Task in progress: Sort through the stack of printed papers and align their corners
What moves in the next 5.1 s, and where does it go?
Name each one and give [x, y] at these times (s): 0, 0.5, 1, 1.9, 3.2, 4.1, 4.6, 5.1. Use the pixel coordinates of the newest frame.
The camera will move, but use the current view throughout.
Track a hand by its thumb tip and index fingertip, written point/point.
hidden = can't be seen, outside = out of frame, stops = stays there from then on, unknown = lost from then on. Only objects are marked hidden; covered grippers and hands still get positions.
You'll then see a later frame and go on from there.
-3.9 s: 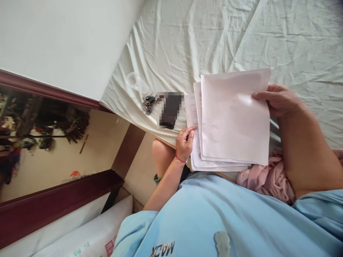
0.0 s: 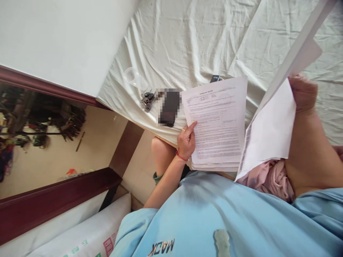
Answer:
stack of printed white papers: [222, 126] [236, 127] [242, 120] [224, 124] [225, 123] [220, 125] [221, 125] [228, 119]
left hand: [192, 129]/[197, 122] [192, 130]/[198, 123] [192, 130]/[198, 120] [193, 126]/[192, 129] [198, 130]/[198, 122] [195, 131]/[196, 119] [195, 131]/[193, 117] [197, 131]/[183, 114]
right hand: [276, 77]/[277, 80] [273, 79]/[274, 74] [257, 92]/[260, 88] [239, 102]/[241, 100] unknown

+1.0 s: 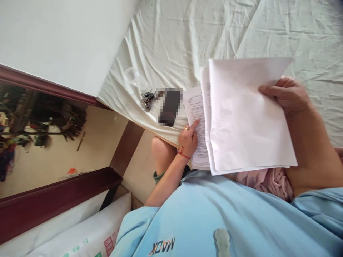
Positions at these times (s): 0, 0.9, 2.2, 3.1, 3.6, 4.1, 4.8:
stack of printed white papers: [241, 120] [224, 124] [224, 123] [220, 124] [220, 125] [227, 118] [223, 123]
left hand: [192, 130]/[197, 120] [193, 126]/[192, 129] [198, 130]/[197, 122] [195, 131]/[195, 118] [194, 131]/[193, 117] [197, 131]/[183, 114] [188, 128]/[182, 115]
right hand: [255, 91]/[259, 88] [238, 101]/[241, 100] unknown

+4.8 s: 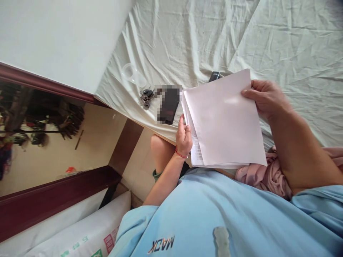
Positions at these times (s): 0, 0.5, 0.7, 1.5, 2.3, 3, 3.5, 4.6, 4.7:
stack of printed white papers: [223, 121] [220, 123] [218, 123] [219, 128] [221, 133] stops
left hand: [188, 126]/[182, 113] [192, 125]/[188, 118] [191, 125]/[188, 118] [195, 126]/[191, 124] [199, 127]/[193, 128] [198, 127]/[193, 128] [194, 125]/[191, 132] stops
right hand: [237, 96]/[241, 93] [236, 97]/[236, 93] [235, 99]/[231, 94] [242, 100]/[242, 96] [207, 95]/[206, 94] [207, 93]/[206, 97] [209, 89]/[205, 94] stops

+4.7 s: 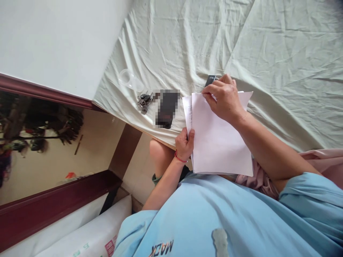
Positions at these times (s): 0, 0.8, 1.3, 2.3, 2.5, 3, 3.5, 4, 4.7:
left hand: [194, 129]/[189, 138] [193, 130]/[189, 138] [187, 129]/[187, 136] [192, 133]/[191, 131] [192, 133]/[191, 131] [192, 132]/[192, 134] [192, 132]/[192, 137] stops
right hand: [206, 91]/[203, 98] [203, 92]/[200, 95] [198, 96]/[193, 100] [193, 99]/[192, 105] [193, 99]/[191, 104] [192, 102]/[187, 105] [193, 101]/[190, 105] [192, 103]/[188, 101] [186, 110]/[187, 106]

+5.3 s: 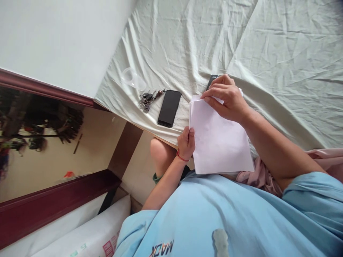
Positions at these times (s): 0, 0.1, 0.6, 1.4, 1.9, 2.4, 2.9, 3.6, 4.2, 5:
left hand: [193, 129]/[190, 138] [193, 129]/[190, 138] [195, 129]/[194, 132] [195, 128]/[194, 129] [196, 127]/[194, 131] [193, 129]/[187, 121] [192, 128]/[192, 125] [195, 131]/[197, 127] stops
right hand: [204, 98]/[199, 101] [204, 98]/[201, 101] [209, 95]/[208, 100] [210, 96]/[211, 100] [211, 95]/[212, 100] [212, 95]/[212, 100] [210, 97]/[210, 101] [209, 102]/[207, 104] [208, 96]/[209, 102] [206, 101]/[206, 107]

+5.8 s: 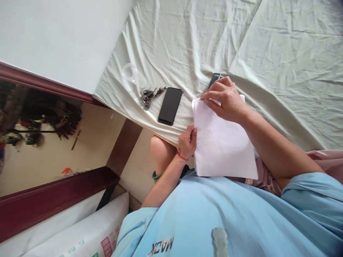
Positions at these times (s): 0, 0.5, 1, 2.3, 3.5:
left hand: [196, 129]/[198, 129] [197, 130]/[199, 129] [198, 131]/[199, 130] [198, 128]/[197, 135] [200, 119]/[200, 124]
right hand: [204, 100]/[200, 101] [204, 103]/[204, 105] [206, 99]/[204, 102] [206, 95]/[199, 96] [209, 95]/[207, 102]

